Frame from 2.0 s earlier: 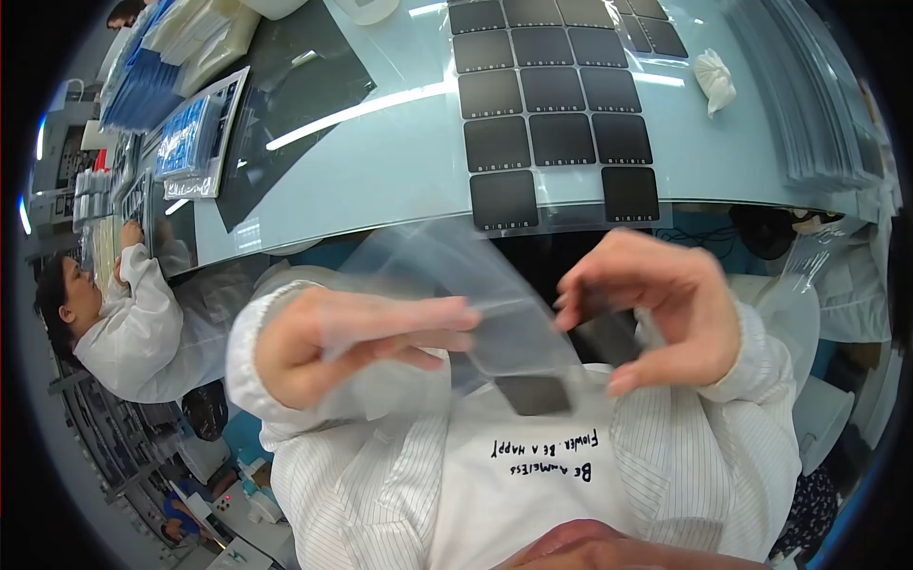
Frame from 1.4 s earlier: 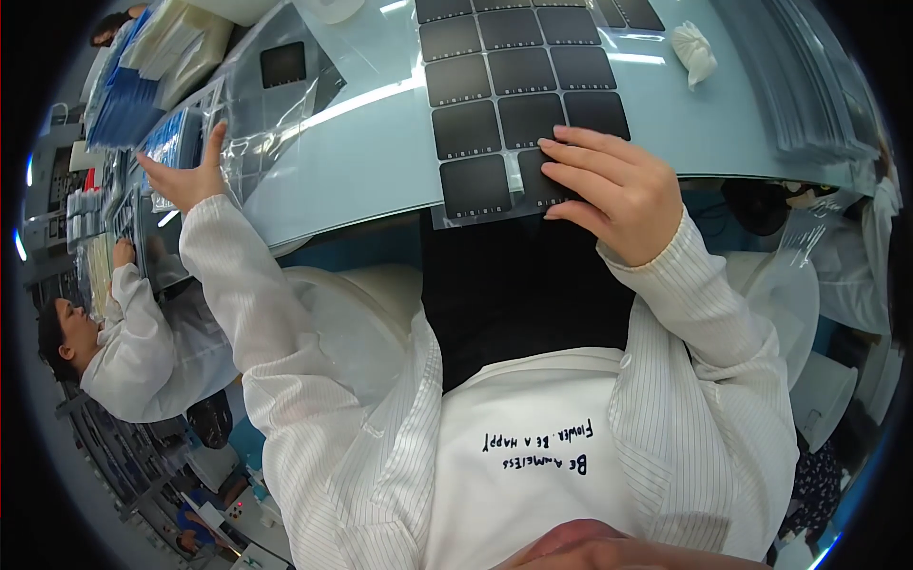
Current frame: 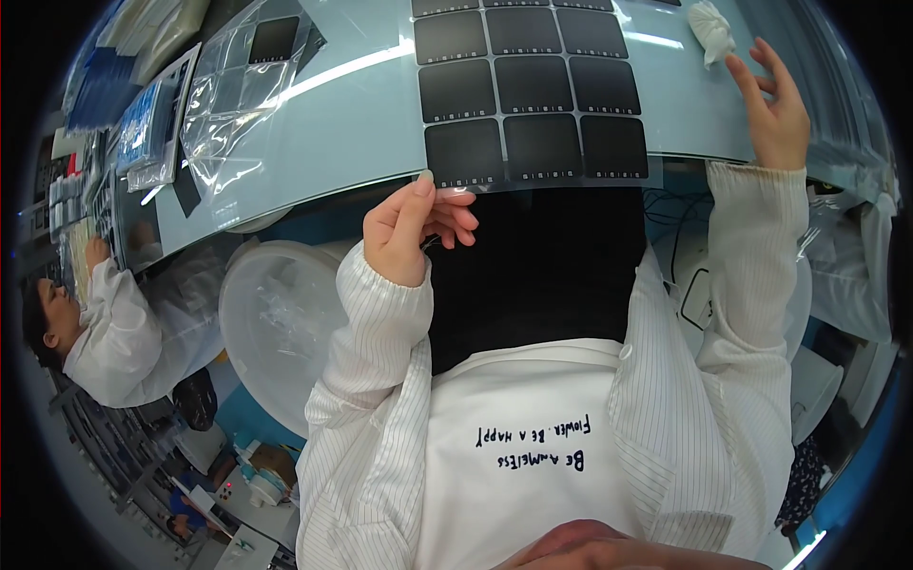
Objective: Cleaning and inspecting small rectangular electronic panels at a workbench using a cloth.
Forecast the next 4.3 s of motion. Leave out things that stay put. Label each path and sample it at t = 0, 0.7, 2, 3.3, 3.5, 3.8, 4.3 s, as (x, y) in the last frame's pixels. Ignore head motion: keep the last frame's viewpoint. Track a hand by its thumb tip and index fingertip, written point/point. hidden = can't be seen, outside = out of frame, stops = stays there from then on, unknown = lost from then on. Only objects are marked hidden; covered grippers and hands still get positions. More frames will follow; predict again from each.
small dark rectangular panel: (542, 147) (532, 145) (511, 161) (513, 255) (518, 267) (523, 264) (525, 269)
sheet of dark panels: (525, 43) (521, 34) (513, 37) (498, 103) (504, 105) (508, 111) (508, 131)
crumpled white cloth: (710, 31) (716, 35) (595, 84) outside (449, 173) (422, 3) (356, 71)
left hand: (419, 176)/(465, 200) (502, 158)/(554, 186) (499, 184)/(530, 215) (504, 287)/(521, 282) (509, 295)/(523, 292) (516, 293)/(522, 309) (520, 301)/(526, 319)
right hand: (731, 61)/(751, 46) (718, 52)/(725, 36) (603, 120)/(600, 82) (586, 14)/outside (527, 211)/(485, 179) (492, 55)/(479, 22) (432, 106)/(405, 77)

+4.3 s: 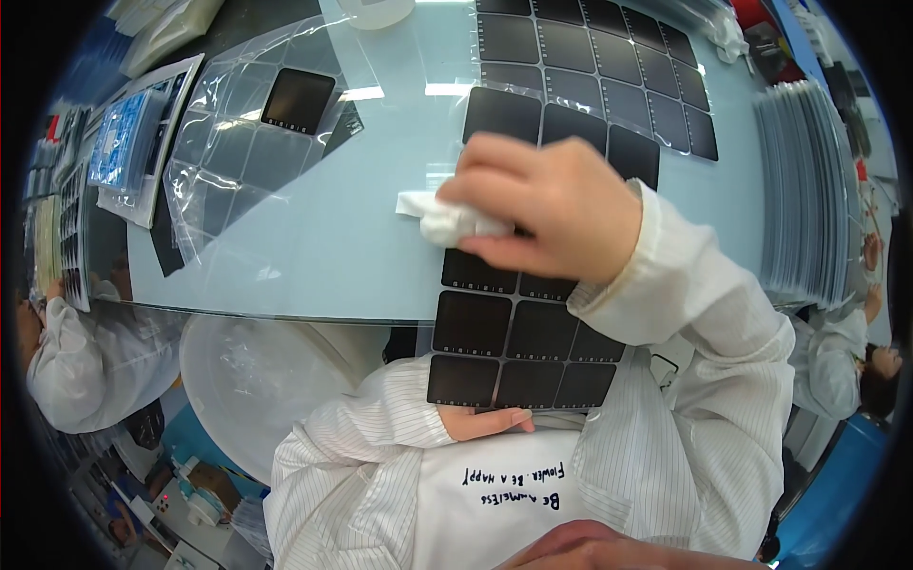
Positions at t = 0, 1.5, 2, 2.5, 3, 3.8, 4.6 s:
small dark rectangular panel: (529, 385) (523, 371) (524, 360) (527, 358) (530, 364) (557, 372) (848, 328)
sheet of dark panels: (553, 276) (555, 260) (540, 272) (542, 266) (548, 266) (562, 265) (845, 225)
crumpled white cloth: (454, 219) (590, 212) (458, 270) (437, 313) (553, 319) (744, 201) (744, 201)
left hand: (524, 414)/(525, 426) (519, 403)/(535, 380) (519, 395)/(525, 394) (520, 389)/(526, 387) (527, 393)/(531, 396) (563, 405)/(574, 411) (548, 253)/(577, 224)
right hand: (485, 232)/(467, 196) (599, 228)/(610, 189) (484, 270)/(476, 228) (473, 299)/(453, 261) (582, 305)/(576, 274) (603, 410)/(593, 379) (864, 334)/(870, 328)

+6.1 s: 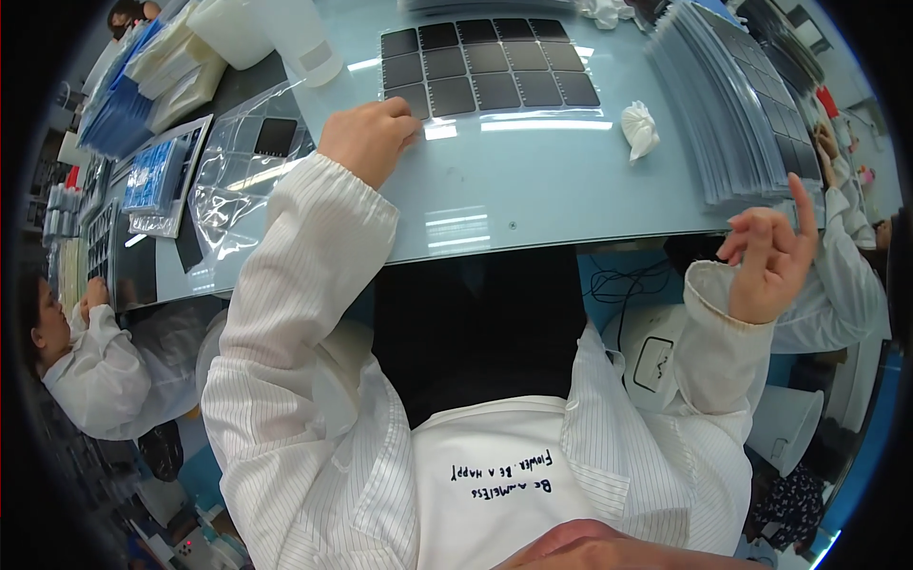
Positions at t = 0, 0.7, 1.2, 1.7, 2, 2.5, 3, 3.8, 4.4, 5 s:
sheet of dark panels: (485, 60) (485, 181) (504, 259) (504, 290) (503, 298) (501, 304) (492, 306) (484, 303) (524, 268) (516, 259)
small dark rectangular panel: hidden hidden (458, 329) (445, 367) (442, 371) (440, 375) (436, 375) (435, 378) (470, 332) (444, 344)
small dark rectangular panel: hidden hidden (507, 302) (504, 334) (502, 340) (500, 344) (495, 346) (487, 345) (518, 316) (508, 310)
left hand: (399, 135)/(401, 132) (475, 324)/(484, 314) (396, 237)/(365, 189) (383, 269)/(379, 238) (379, 283)/(375, 246) (376, 290)/(372, 255) (360, 294)/(352, 256) (347, 285)/(343, 238) (418, 306)/(433, 261) (391, 292)/(407, 276)
right hand: (768, 211)/(789, 177) (572, 185)/(546, 178) (578, 228)/(565, 193) (607, 257)/(594, 219) (615, 271)/(605, 224) (615, 278)/(605, 228) (604, 282)/(594, 231) (624, 256)/(595, 218) (668, 209)/(635, 206) (678, 194)/(661, 183)

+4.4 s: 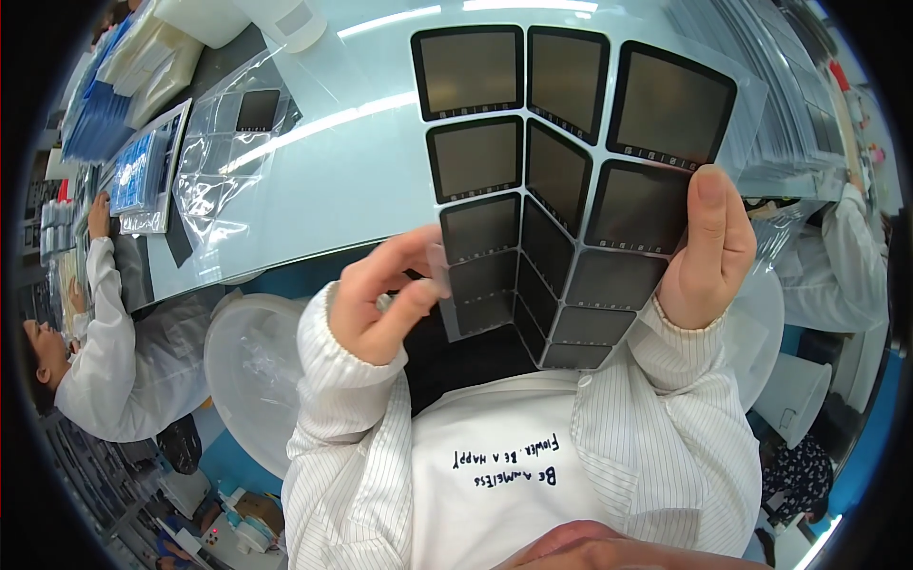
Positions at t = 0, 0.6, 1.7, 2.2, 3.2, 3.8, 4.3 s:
sheet of dark panels: (546, 245) (535, 235) (563, 252) (578, 216) (506, 160) (477, 87) (555, 68)
small dark rectangular panel: (485, 315) (457, 330) (459, 370) (453, 352) (398, 329) (379, 306) (429, 292)
small dark rectangular panel: (538, 296) (527, 289) (545, 318) (552, 300) (499, 258) (484, 206) (553, 183)
left hand: (426, 284)/(440, 233) (395, 270)/(412, 250) (398, 297)/(375, 207) (394, 286)/(393, 208) (340, 290)/(326, 224) (305, 265)/(284, 188) (351, 255)/(332, 159)
right hand: (707, 180)/(668, 173) (716, 164)/(696, 150) (741, 158)/(731, 123) (762, 132)/(748, 96) (736, 75)/(709, 27) outside outside

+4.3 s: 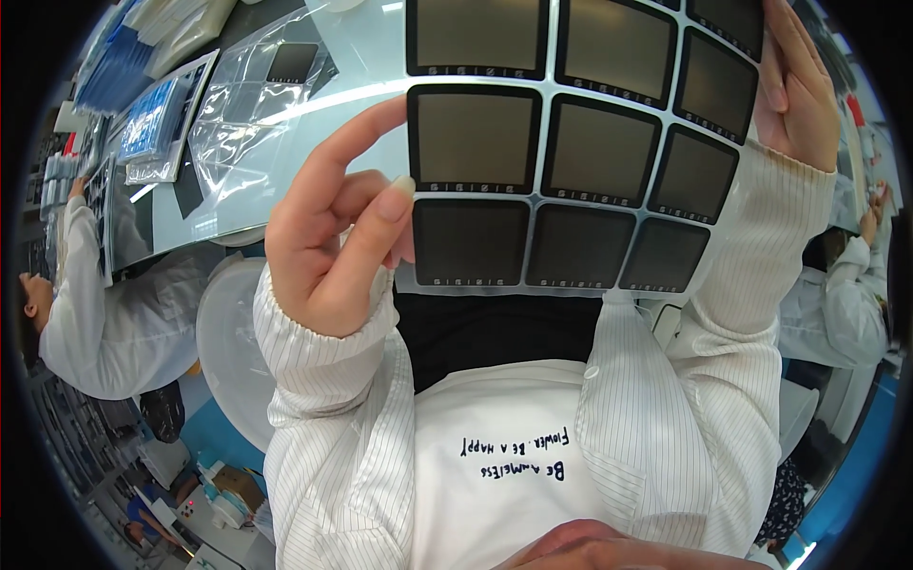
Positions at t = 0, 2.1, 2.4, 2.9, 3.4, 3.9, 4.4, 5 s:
sheet of dark panels: (613, 51) (590, 40) (604, 31) (550, 9) (639, 26) (645, 45) (599, 97) (552, 122)
small dark rectangular panel: (469, 244) (533, 239) (520, 229) (403, 163) (349, 251) hidden hidden hidden
small dark rectangular panel: (601, 151) (611, 119) (621, 117) (534, 75) (608, 113) (606, 130) (561, 197) (554, 199)
left hand: (393, 198)/(385, 102) (532, 271)/(537, 262) (500, 258)/(520, 239) (410, 167)/(369, 97) (353, 224)/(390, 180) (248, 197)/(257, 181) (343, 258)/(336, 162) (396, 238)/(427, 200)

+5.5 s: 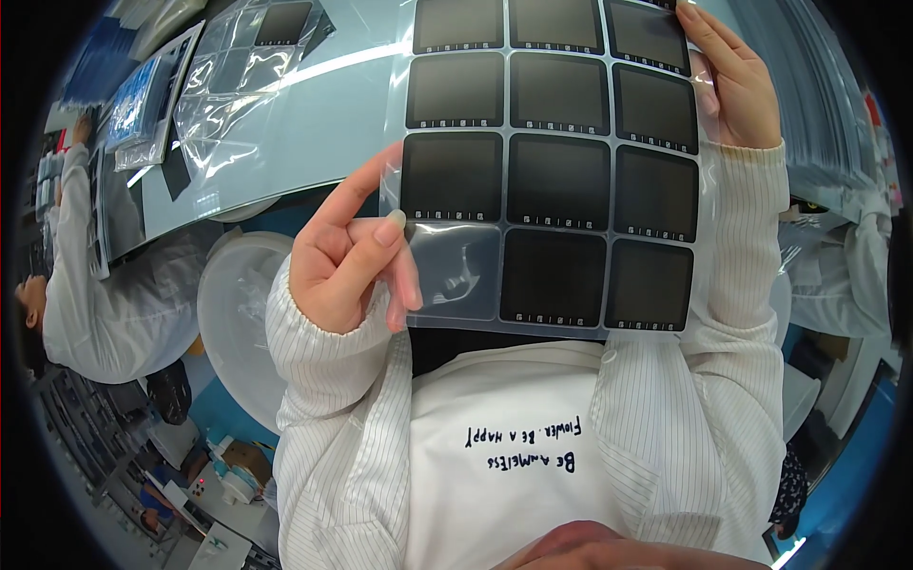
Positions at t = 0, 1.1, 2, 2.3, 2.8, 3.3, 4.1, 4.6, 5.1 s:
clear plastic film with one panel: (242, 71) (242, 71) (242, 71) (242, 71) (242, 71) (242, 71) (242, 71) (247, 57) (243, 110)
sheet of dark panels: (559, 94) (535, 112) (525, 64) (522, 65) (567, 72) (531, 18) (539, 38) (532, 27) (532, 27)
small dark rectangular panel: (558, 181) (535, 181) (513, 148) (502, 136) (422, 114) (320, 205) hidden hidden hidden
left hand: (379, 221)/(397, 152) (417, 215)/(404, 153) (545, 155)/(476, 157) (516, 143)/(469, 155) (390, 121)/(401, 153) (311, 203)/(320, 215) (188, 115)/(167, 105) (238, 77)/(170, 88) (209, 136)/(158, 85)
right hand: (691, 5)/(666, 8) (645, 21)/(615, 25) (591, 153)/(572, 150) (595, 153)/(611, 168) (656, 149)/(658, 105) (631, 90)/(637, 52) (638, 154)/(639, 104) (681, 135)/(689, 95) (572, 277)/(596, 185)

